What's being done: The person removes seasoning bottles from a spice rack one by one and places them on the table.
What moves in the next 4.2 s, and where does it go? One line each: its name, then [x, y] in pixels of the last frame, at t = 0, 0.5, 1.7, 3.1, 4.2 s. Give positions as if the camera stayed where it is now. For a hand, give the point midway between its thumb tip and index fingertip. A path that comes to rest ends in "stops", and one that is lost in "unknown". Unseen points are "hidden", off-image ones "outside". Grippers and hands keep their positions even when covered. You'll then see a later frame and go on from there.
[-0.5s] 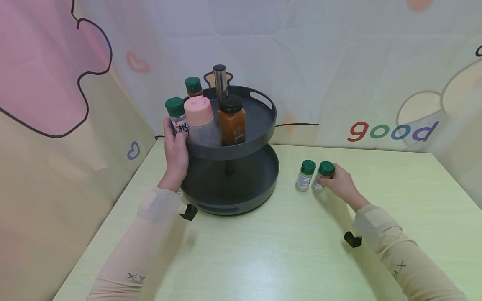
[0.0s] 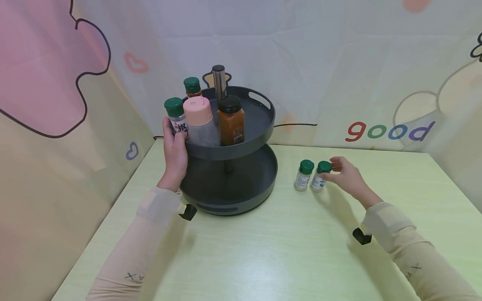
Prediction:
right hand: [320, 166] [318, 158] [308, 150] [289, 144] [274, 135]

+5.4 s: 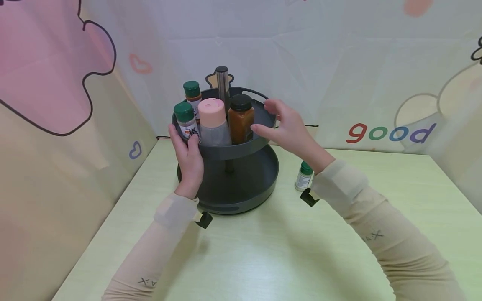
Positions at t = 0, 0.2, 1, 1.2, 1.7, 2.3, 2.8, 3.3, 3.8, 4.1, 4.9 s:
brown spice jar with black lid: [241, 120] [241, 120] [241, 120] [241, 120] [242, 120] [242, 119] [245, 113] [250, 104] [257, 102] [264, 103] [283, 111]
right hand: [258, 117] [256, 116] [243, 115] [242, 116] [241, 118] [242, 117] [245, 110] [250, 103] [257, 100] [263, 99] [283, 105]

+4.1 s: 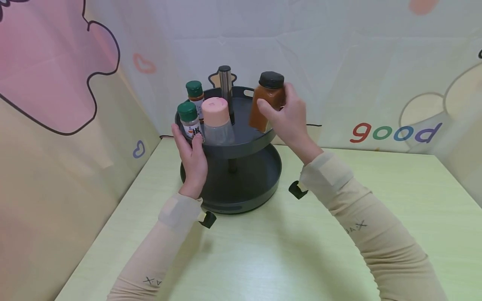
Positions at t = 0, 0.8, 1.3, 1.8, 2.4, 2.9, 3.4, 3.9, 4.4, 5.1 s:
brown spice jar with black lid: [267, 102] [286, 111] [298, 118] [305, 129] [313, 142] [320, 151] [328, 160] [336, 168] [343, 176] [349, 179]
right hand: [266, 98] [286, 104] [297, 113] [303, 123] [309, 137] [316, 146] [323, 155] [331, 162] [338, 170] [343, 173]

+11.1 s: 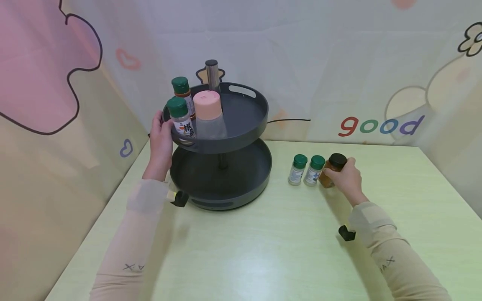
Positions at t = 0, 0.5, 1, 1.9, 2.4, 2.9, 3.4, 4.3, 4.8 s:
left hand: [171, 115] [173, 119] [175, 122] [170, 115] [172, 117] [174, 119] [176, 121] [181, 125] [178, 123]

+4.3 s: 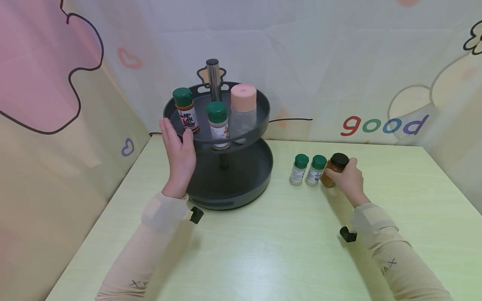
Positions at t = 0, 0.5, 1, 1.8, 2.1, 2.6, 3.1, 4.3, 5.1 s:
left hand: [182, 125] [178, 123] [174, 118] [175, 120] stops
right hand: [332, 166] [332, 166] [332, 166] [332, 166] [332, 166] [331, 165] [333, 157] [316, 138] [296, 130]

